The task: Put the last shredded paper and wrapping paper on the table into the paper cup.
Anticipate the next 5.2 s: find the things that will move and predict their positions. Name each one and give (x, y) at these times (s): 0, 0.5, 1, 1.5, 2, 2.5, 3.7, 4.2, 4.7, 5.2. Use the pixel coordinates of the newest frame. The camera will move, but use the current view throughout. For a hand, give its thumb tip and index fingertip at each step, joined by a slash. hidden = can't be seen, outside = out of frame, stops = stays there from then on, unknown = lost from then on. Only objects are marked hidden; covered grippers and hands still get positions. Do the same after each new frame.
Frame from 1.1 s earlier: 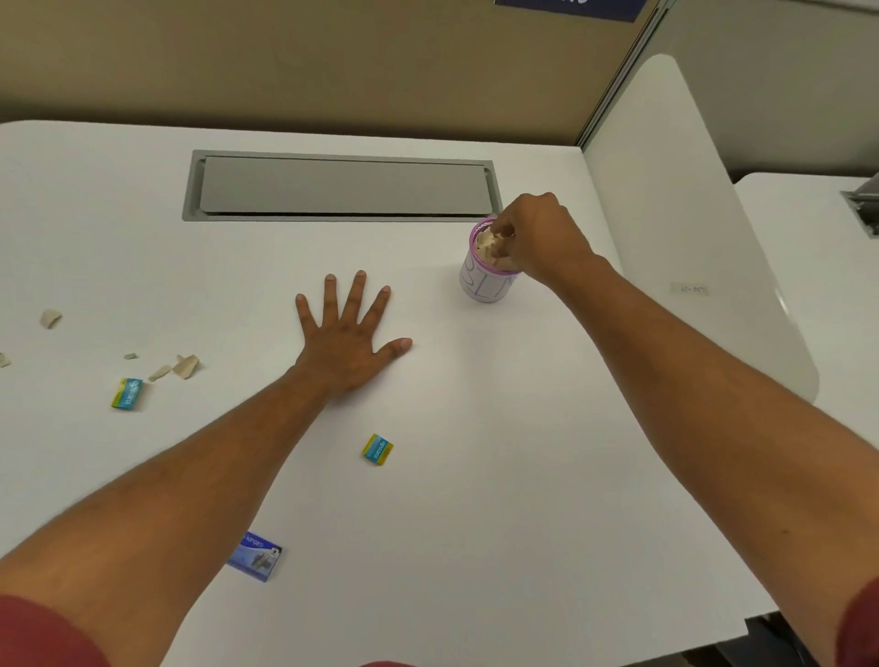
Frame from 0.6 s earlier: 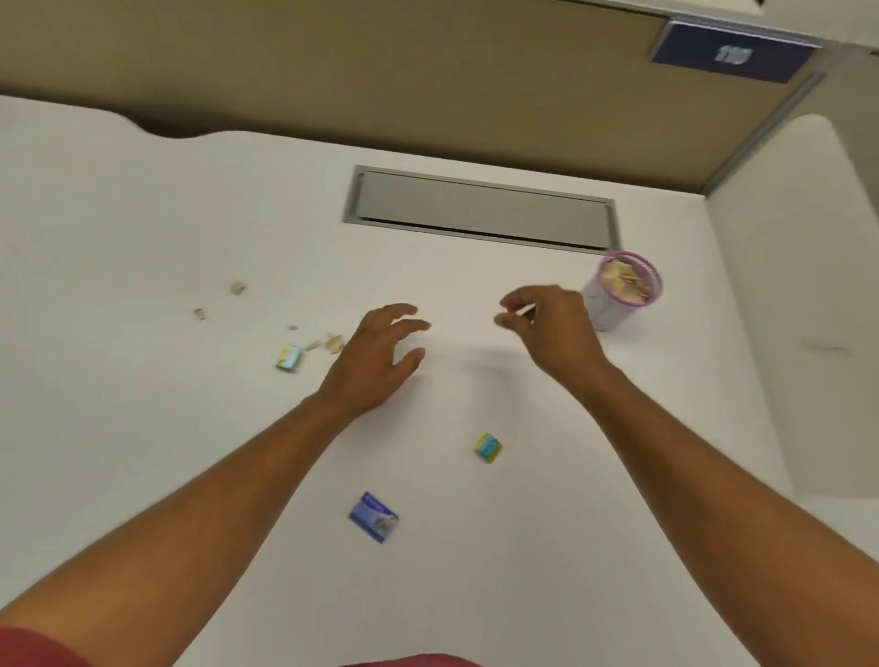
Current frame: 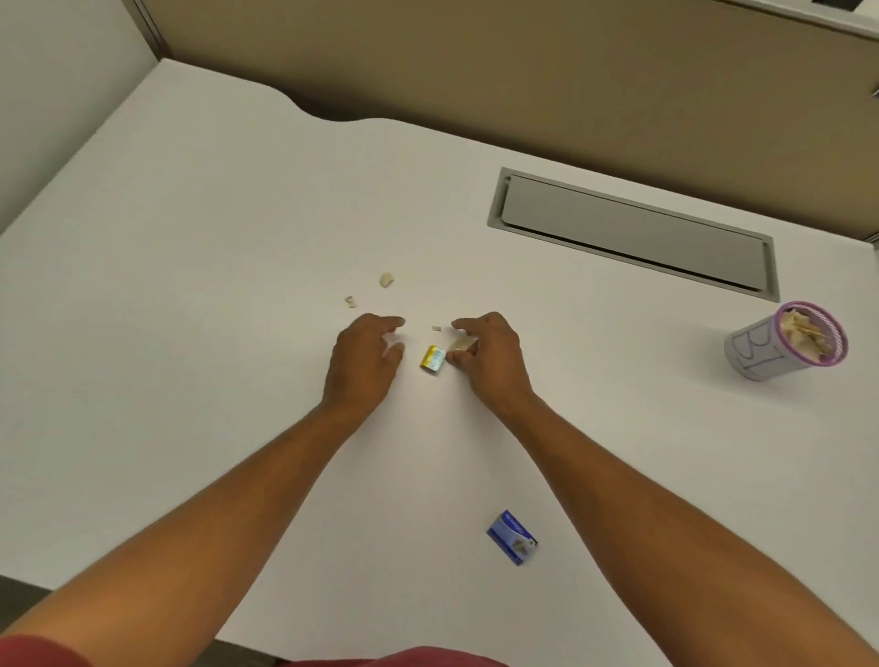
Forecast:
beige shredded paper scraps: (461, 340) (405, 308) hidden hidden hidden (484, 330) (666, 353) outside (861, 343) (825, 340)
tiny beige paper sliver: (437, 327) (437, 327) (437, 327) (437, 327) (437, 327) (437, 327) hidden (788, 283) hidden hidden
left hand: (398, 345)/(400, 321) (375, 312)/(384, 274) (362, 324)/(352, 294) (375, 331)/(358, 292) (375, 331)/(356, 297) (431, 361)/(412, 334) (593, 304)/(576, 277) (816, 318)/(817, 296) (799, 307)/(800, 291) (631, 334)/(632, 322)
right hand: (454, 357)/(455, 328) (410, 328)/(409, 290) (404, 309)/(386, 293) (422, 330)/(389, 314) (432, 318)/(431, 324) (487, 336)/(488, 328) (653, 362)/(656, 351) outside (863, 336)/(870, 329) (815, 337)/(802, 333)

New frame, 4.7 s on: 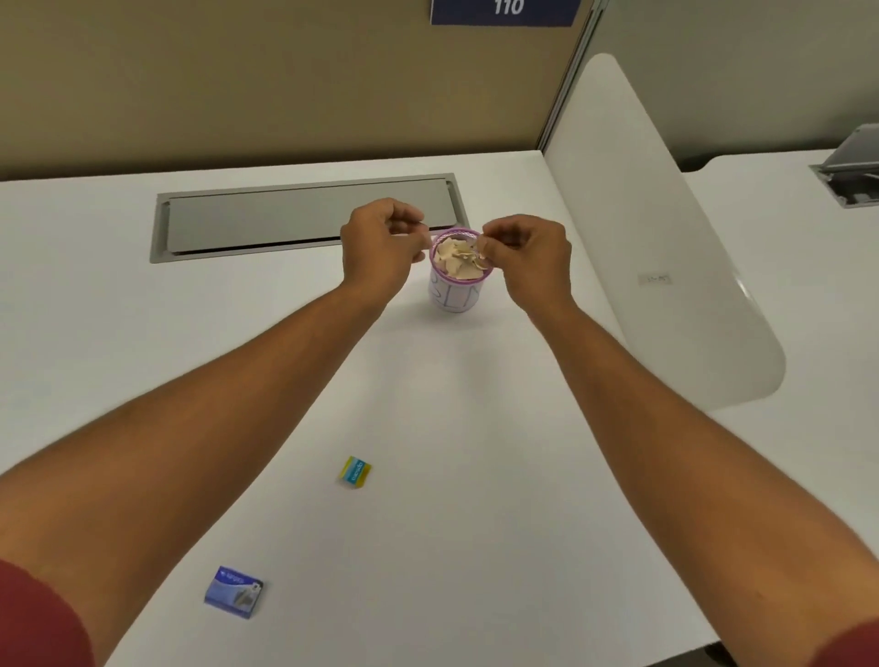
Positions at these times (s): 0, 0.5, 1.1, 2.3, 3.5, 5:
beige shredded paper scraps: (470, 254) (450, 261) (450, 261) (450, 261) hidden hidden
small yellow and turquoise wrapper: (95, 441) (95, 441) hidden (402, 307) (448, 255) (448, 255)
small yellow and turquoise wrapper: (356, 472) (356, 472) (356, 472) (457, 314) (459, 256) (441, 268)
dark blue wrapper: (233, 591) (233, 591) (233, 591) (233, 591) (233, 591) (318, 466)
left hand: (422, 240)/(417, 224) (281, 327)/(278, 315) (155, 419)/(157, 404) (402, 296)/(402, 294) (373, 298)/(374, 303) (292, 459)/(281, 393)
right hand: (481, 246)/(484, 237) (453, 260)/(450, 259) (371, 396)/(376, 390) (455, 324)/(464, 306) (473, 263)/(476, 269) (320, 486)/(322, 463)

